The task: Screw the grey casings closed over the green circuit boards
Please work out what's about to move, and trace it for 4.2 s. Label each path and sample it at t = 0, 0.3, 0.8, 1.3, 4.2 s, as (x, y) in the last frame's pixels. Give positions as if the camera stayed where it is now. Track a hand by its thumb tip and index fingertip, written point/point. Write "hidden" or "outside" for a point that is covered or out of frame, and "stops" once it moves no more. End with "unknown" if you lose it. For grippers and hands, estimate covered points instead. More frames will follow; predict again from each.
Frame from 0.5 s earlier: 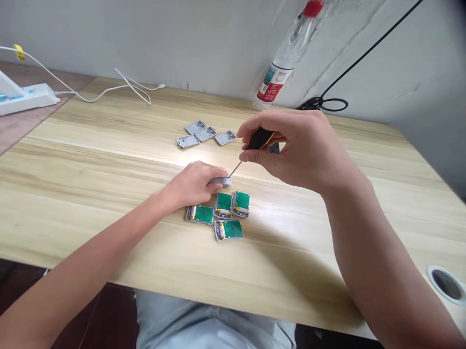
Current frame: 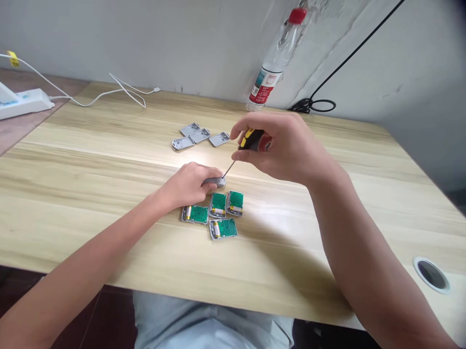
black and yellow screwdriver: (246, 145) (246, 145) (236, 146) (242, 146) hidden
left hand: (212, 184)/(221, 186) (211, 184)/(220, 185) (210, 184)/(216, 190) (211, 185)/(221, 186) (180, 152)/(185, 138)
right hand: (234, 156)/(235, 146) (231, 158)/(227, 144) (231, 158)/(215, 138) (232, 154)/(231, 139) unknown

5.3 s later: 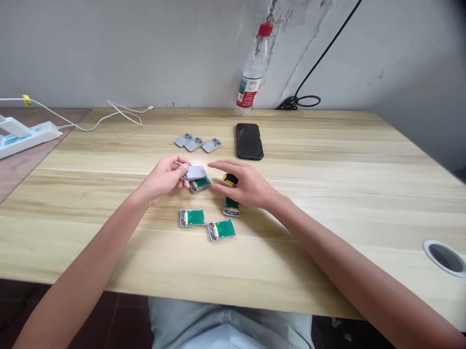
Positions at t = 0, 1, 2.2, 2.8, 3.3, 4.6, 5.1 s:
black and yellow screwdriver: (231, 180) (223, 177) (232, 171) (234, 173) (235, 169) (240, 152) (241, 169)
green circuit board in grey shell: (201, 184) (204, 182) (209, 174) (211, 178) (210, 174) (210, 192) (209, 192)
grey casing cover: (195, 173) (203, 174) (209, 170) (209, 172) (208, 170) (210, 188) (209, 189)
left hand: (193, 167)/(192, 169) (199, 178)/(201, 182) (205, 178)/(210, 173) (207, 179)/(216, 172) (206, 179)/(212, 171) (194, 190)/(207, 191) (189, 163)/(192, 165)
right hand: (215, 186)/(206, 169) (208, 185)/(204, 178) (215, 180)/(213, 175) (213, 182)/(221, 180) (210, 179)/(219, 177) (229, 141)/(231, 139) (222, 165)/(213, 172)

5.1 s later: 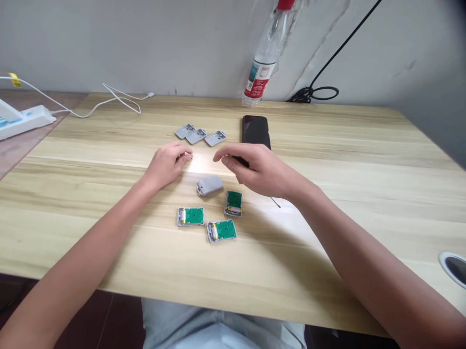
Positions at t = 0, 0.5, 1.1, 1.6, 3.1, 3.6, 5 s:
black and yellow screwdriver: (246, 165) (227, 176) (227, 178) (226, 179) (265, 106) (225, 129) (204, 138)
left hand: (189, 156)/(193, 158) (199, 177)/(190, 186) (197, 179)/(191, 187) (199, 179)/(194, 187) (206, 188)/(211, 180) (209, 182)/(210, 180) (205, 183)/(207, 183)
right hand: (226, 160)/(215, 167) (210, 186)/(206, 181) (208, 187)/(205, 180) (207, 187)/(206, 181) (266, 55)/(257, 106) (216, 100)/(220, 122) (204, 150)/(185, 145)

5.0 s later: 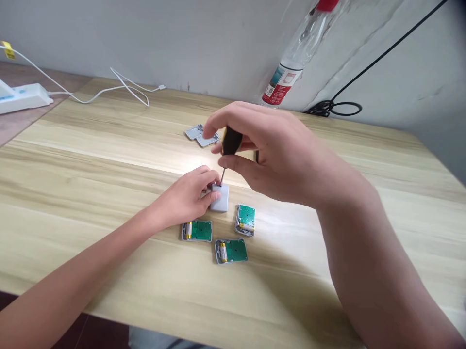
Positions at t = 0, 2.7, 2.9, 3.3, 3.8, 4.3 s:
black and yellow screwdriver: (230, 145) (240, 148) (243, 148) (236, 149) (244, 158) (245, 149)
right hand: (225, 159)/(206, 152) (230, 163)/(207, 140) (225, 164)/(203, 132) (227, 163)/(219, 151) (229, 165)/(223, 163) (232, 165)/(231, 152)

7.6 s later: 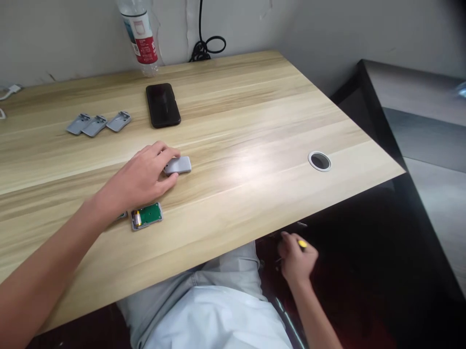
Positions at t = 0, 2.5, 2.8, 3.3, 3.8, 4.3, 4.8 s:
black and yellow screwdriver: (301, 244) (143, 180) (146, 176) (205, 114) (193, 117) (183, 130) hidden
green circuit board in grey shell: (122, 215) (109, 192) (108, 183) stops
grey casing cover: (119, 121) (119, 121) (119, 121) (120, 123) (132, 123) (133, 120) (128, 130)
left hand: (177, 174)/(181, 161) (104, 196)/(111, 184) (100, 186)/(107, 176) (118, 124)/(122, 120) (130, 123)/(138, 128) (139, 122)/(141, 131) (139, 130)/(142, 134)
right hand: (290, 224)/(291, 243) (225, 170)/(223, 159) (129, 175)/(124, 161) (199, 75)/(195, 103) (177, 89)/(184, 123) (172, 116)/(179, 139) (167, 122)/(176, 144)

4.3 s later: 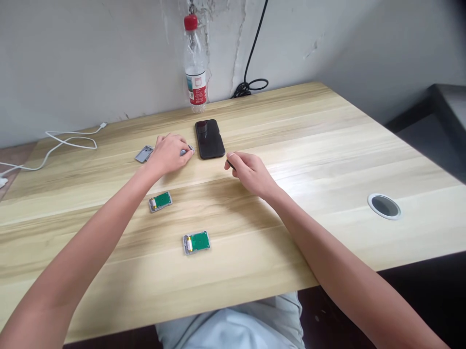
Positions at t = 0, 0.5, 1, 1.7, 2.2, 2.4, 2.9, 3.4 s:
black and yellow screwdriver: (233, 165) hidden hidden (223, 180) (215, 192) (214, 193) (215, 190) (213, 186)
green circuit board in grey shell: (160, 202) (160, 202) (160, 202) (161, 202) (161, 202) (167, 202) stops
grey casing cover: (186, 150) (182, 159) (178, 168) (192, 181) (188, 186) stops
left hand: (191, 152)/(190, 158) (191, 159)/(191, 162) (179, 163)/(174, 168) (192, 175)/(189, 185) (164, 205)/(164, 197) (174, 207)/(170, 202) (176, 157)/(180, 159) (169, 173)/(170, 177)
right hand: (227, 154)/(229, 172) (223, 160)/(226, 177) (218, 168)/(222, 184) (210, 183)/(228, 187) (209, 195)/(210, 200) (207, 197)/(200, 195) (208, 193)/(202, 190) (203, 191)/(193, 179)

